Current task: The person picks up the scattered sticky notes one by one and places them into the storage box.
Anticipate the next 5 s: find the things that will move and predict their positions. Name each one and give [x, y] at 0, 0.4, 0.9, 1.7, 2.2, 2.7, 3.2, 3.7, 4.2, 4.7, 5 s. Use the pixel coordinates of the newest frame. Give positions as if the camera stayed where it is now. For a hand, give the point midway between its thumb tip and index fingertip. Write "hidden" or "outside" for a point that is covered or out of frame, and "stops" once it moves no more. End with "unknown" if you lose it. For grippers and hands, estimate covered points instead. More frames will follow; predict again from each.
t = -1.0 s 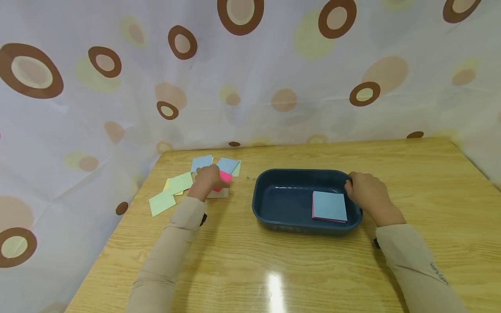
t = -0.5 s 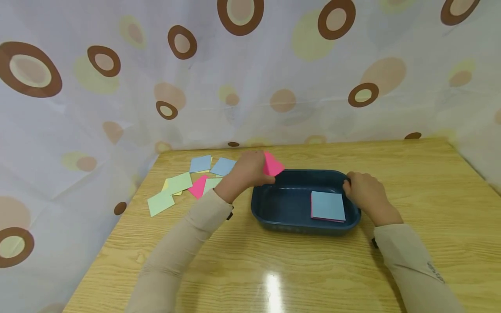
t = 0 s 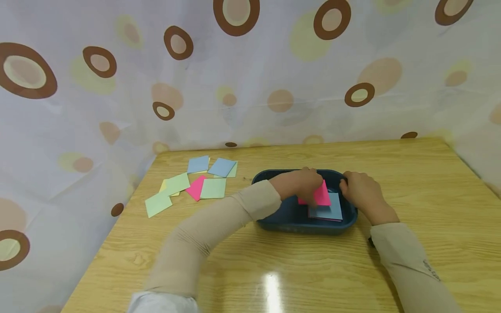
pink sticky note: [317, 195] [330, 203] [332, 205] [331, 205] [330, 205] [326, 208] stops
left hand: [320, 195] [328, 204] [330, 206] [330, 204] [330, 206] [328, 198] [283, 159] [235, 157] [234, 169] stops

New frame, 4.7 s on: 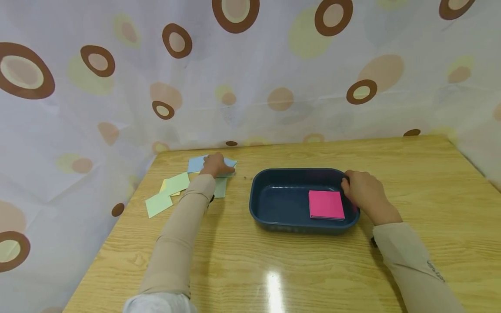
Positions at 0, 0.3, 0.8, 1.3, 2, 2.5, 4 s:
light blue sticky note: [229, 163] [228, 165] [244, 154] [308, 178] [330, 201] [331, 203] [331, 205]
left hand: [237, 168] [235, 167] [253, 153] [310, 175] [331, 200] stops

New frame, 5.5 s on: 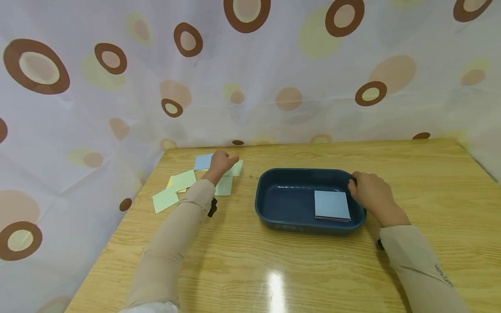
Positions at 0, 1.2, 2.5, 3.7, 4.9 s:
pale green sticky note: [234, 169] [238, 170] [242, 161] [314, 179] [336, 203]
left hand: [241, 160] [242, 164] [249, 163] [315, 179] [336, 201]

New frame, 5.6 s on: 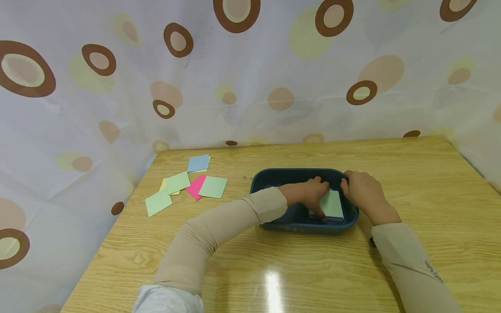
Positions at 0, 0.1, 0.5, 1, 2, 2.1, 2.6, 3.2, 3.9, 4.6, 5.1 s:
pale green sticky note: [213, 187] [213, 187] [213, 187] [213, 187] [213, 187] [213, 187] [213, 187] [212, 188] [214, 188] [218, 180] [243, 160]
left hand: [330, 201] [330, 202] [333, 202] [334, 202] [287, 159] [273, 157] [225, 167] [225, 183] [226, 184] [230, 178] [251, 166]

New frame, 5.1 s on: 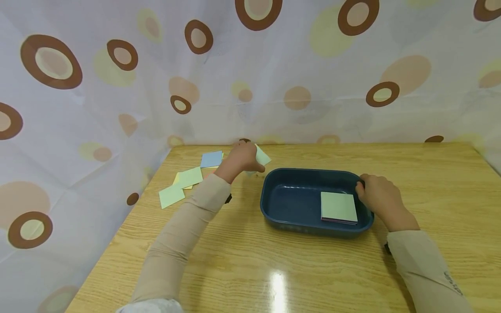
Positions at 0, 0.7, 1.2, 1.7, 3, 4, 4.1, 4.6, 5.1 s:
pale green sticky note: [259, 158] [326, 178] [343, 201] [345, 206] [345, 210] [339, 206] stops
left hand: [264, 165] [326, 182] [343, 202] [347, 205] [351, 209] [342, 199] [339, 193] [282, 160] [228, 175]

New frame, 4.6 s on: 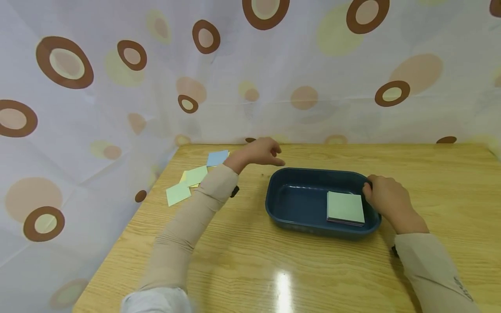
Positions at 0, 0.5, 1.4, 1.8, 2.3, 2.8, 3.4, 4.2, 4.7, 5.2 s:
pink sticky note: [220, 181] [220, 181] [221, 181] [223, 180] [225, 180] [224, 178] [225, 180] [227, 177] [226, 172] [229, 172]
left hand: [288, 160] [234, 174] [229, 179] [233, 179] [236, 178] [235, 174] [234, 176] [236, 173] stops

